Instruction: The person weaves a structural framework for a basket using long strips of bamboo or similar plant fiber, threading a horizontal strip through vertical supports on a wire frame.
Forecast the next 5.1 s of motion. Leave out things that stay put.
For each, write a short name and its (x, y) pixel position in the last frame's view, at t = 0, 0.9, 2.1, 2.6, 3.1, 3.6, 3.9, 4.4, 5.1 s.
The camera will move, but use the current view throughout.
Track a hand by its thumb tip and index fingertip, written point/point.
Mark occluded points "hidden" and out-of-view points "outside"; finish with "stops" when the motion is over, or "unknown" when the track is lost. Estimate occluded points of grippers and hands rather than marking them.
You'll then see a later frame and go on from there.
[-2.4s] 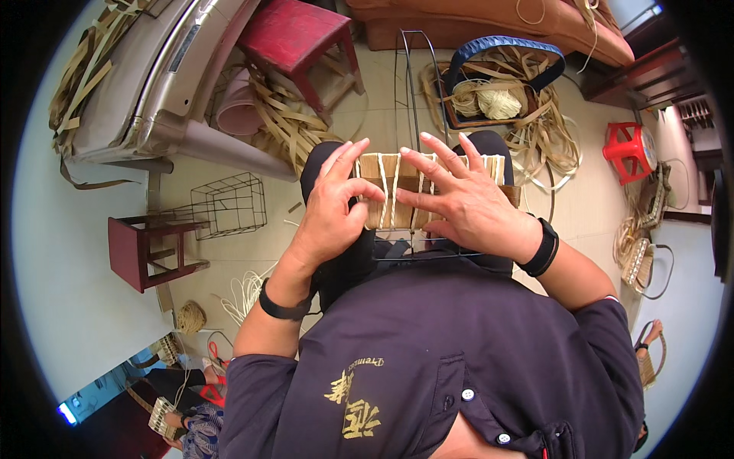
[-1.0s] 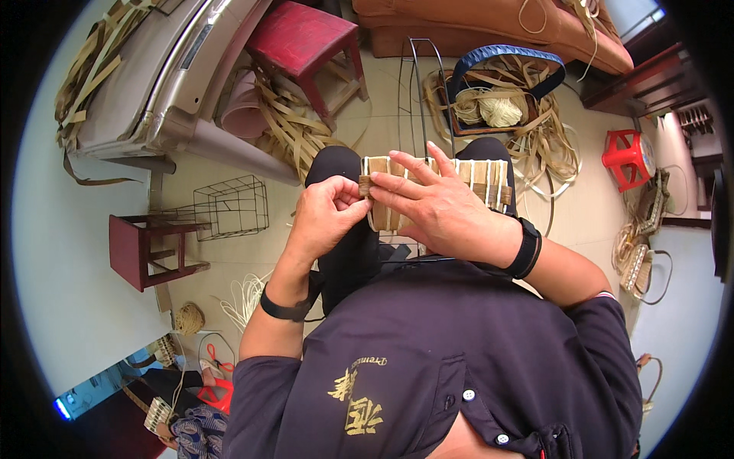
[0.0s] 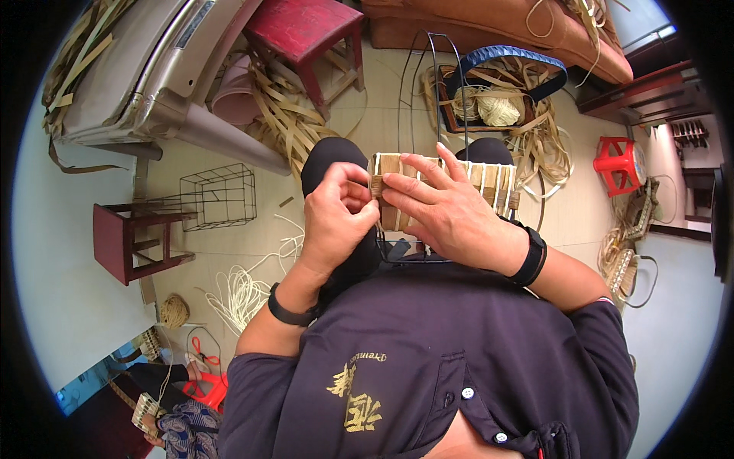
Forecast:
dark brown weaving strip: (445, 190) (446, 191) (434, 197) (434, 198) (430, 194) (433, 197) (429, 197) stops
left hand: (373, 200)/(364, 178) (360, 189)/(361, 180) (364, 194)/(362, 189) (366, 192)/(363, 191) (359, 184)/(356, 186) (352, 187)/(350, 194) (352, 185)/(349, 194) (355, 185)/(352, 190) (364, 206)/(363, 182)
right hand: (413, 228)/(386, 192) (420, 232)/(393, 200) (483, 195)/(483, 193) (485, 186)/(489, 188) (489, 187)/(495, 188) (490, 190)/(491, 182) (484, 209)/(473, 184) (489, 205)/(476, 187) (492, 206)/(479, 184)

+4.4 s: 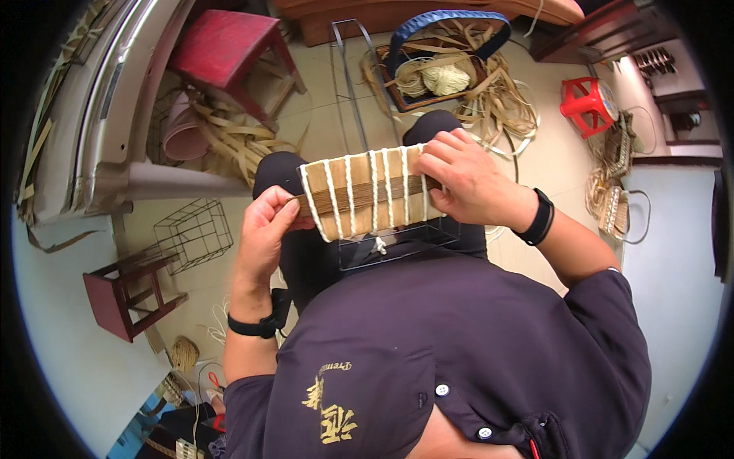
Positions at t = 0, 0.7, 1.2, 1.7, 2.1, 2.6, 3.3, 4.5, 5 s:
left hand: (295, 200)/(295, 206) (308, 221)/(302, 196) (312, 213)/(307, 185) (311, 210)/(309, 197) (315, 216)/(312, 208) (317, 204)/(317, 196) (314, 204)/(305, 205) (300, 198)/(299, 203) (315, 194)/(313, 200)
right hand: (441, 186)/(421, 172) (444, 187)/(423, 168) (445, 186)/(425, 169) (445, 186)/(426, 169) (445, 185)/(425, 168) (445, 186)/(423, 169) (446, 187)/(423, 168) (436, 184)/(421, 168) (414, 161)/(418, 149)

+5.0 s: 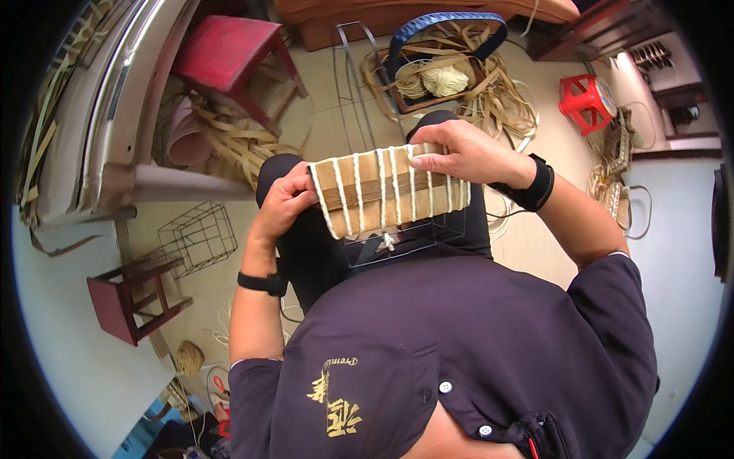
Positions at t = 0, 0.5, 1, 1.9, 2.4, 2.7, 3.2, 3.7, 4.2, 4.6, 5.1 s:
wire-frame basket with tan strips and white cords: (388, 192) (364, 175) (372, 240) (335, 214) (328, 212) (330, 212) (326, 215) (326, 216) (333, 219) (363, 208) (365, 206)
dark brown weaving strip: (383, 189) (431, 161) (470, 208) (415, 170) (408, 173) (400, 176) (395, 178) (401, 176) (400, 180) (394, 179) (395, 177)
left hand: (319, 194)/(318, 200) (401, 158)/(386, 158) (442, 204)/(430, 193) (382, 165)/(381, 163) (374, 174)/(392, 159) (364, 178)/(388, 149) (359, 161)/(384, 144) (372, 183)/(388, 149) (365, 189)/(391, 153) (349, 192)/(382, 159) (361, 195)/(381, 156)
right hand: (416, 158)/(420, 147) (475, 105)/(466, 122) (441, 133)/(423, 148) (458, 156)/(475, 161) (446, 160)/(464, 155) (433, 171)/(443, 157) (438, 174)/(435, 153) (443, 160)/(444, 139) (451, 184)/(427, 133) (456, 170)/(446, 136) (449, 178)/(445, 138)

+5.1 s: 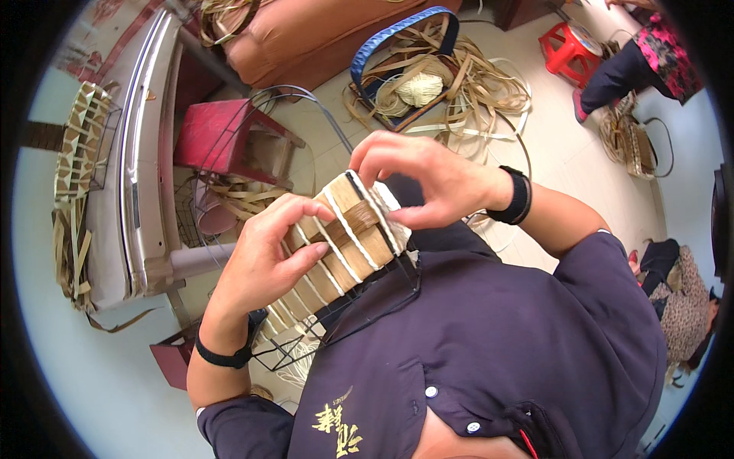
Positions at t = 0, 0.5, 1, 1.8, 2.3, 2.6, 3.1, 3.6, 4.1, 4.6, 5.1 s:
wire-frame basket with tan strips and white cords: (321, 258) (308, 262) (303, 269) (308, 245) (254, 137) (317, 162) (367, 197) (346, 194) stops
dark brown weaving strip: (341, 228) (325, 234) (325, 242) (286, 229) (180, 142) (284, 167) (362, 201) (342, 189) stops
long white fiber strip: hidden hidden hidden hidden hidden hidden hidden hidden (77, 230) (82, 236) (104, 279)
bundle of tan and brown strips: (73, 252) (73, 252) (73, 252) (73, 252) (73, 252) (73, 252) (73, 252) (73, 252) (73, 252) (73, 252) (56, 299)
left hand: (319, 250)/(324, 216) (304, 239)/(302, 211) (316, 235)/(308, 224) (249, 258)/(249, 239) (174, 170)/(177, 151) (269, 152)/(266, 152) (350, 183)/(344, 189) (327, 176)/(328, 168) (81, 258)/(75, 258) (91, 268)/(91, 275) (116, 297)/(117, 303)
right hand: (390, 213)/(369, 183) (371, 217)/(332, 173) (363, 221)/(326, 183) (393, 148)/(377, 133) (538, 97)/(527, 99) (484, 171)/(481, 175) (458, 198)/(459, 199) (452, 194)/(452, 195) (444, 194)/(445, 194) (441, 188)/(442, 189) (381, 190)/(374, 188)

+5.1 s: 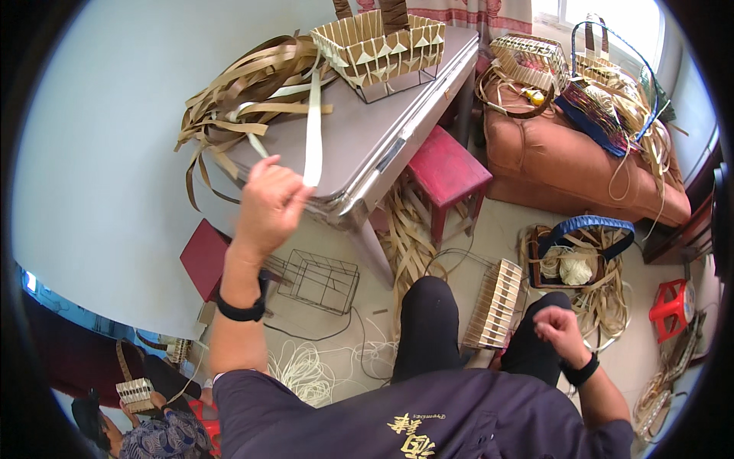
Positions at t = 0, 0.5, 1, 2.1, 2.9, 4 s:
long white fiber strip: (312, 161) (400, 264) (430, 349) (598, 397) (605, 323) (498, 353)
bundle of tan and brown strips: (247, 98) (230, 119) (241, 103) (275, 93) (259, 100) (259, 91)
left hand: (308, 187)/(299, 190) (421, 284)/(415, 265) (277, 138)/(266, 107) (263, 147)/(258, 127) (291, 127)/(291, 101) (270, 122)/(262, 114)
right hand: (539, 324)/(536, 320) (437, 297)/(420, 257) (443, 382)/(454, 373) (648, 388)/(655, 380) (618, 325)/(617, 343) (492, 365)/(475, 368)

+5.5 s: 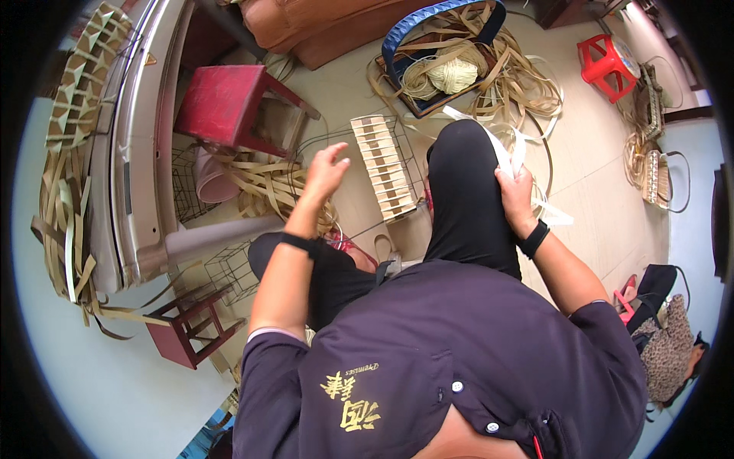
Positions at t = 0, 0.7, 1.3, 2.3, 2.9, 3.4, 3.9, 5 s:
wire-frame basket with tan strips and white cords: (385, 168) (385, 171) (386, 172) (369, 188) (381, 254) (385, 229) (382, 223) (387, 244)
dark brown weaving strip: (382, 168) (384, 173) (384, 172) (362, 208) (381, 252) (382, 227) (382, 220) (390, 237)
long white fiber strip: (510, 161) (516, 167) (516, 166) (498, 168) (476, 222) (482, 201) (510, 192) (386, 256)
left hand: (346, 160)/(344, 144) (381, 156)/(367, 147) (374, 169)/(358, 171) (341, 141)/(345, 154) (429, 186)/(422, 117) (315, 254)/(279, 213) (338, 256)/(307, 204) (318, 229)/(325, 215)
right hand: (495, 170)/(497, 170) (507, 181)/(505, 175) (506, 180)/(505, 176) (481, 180)/(475, 174) (451, 245)/(438, 210) (458, 230)/(453, 204) (482, 212)/(475, 184) (568, 224)/(567, 183)

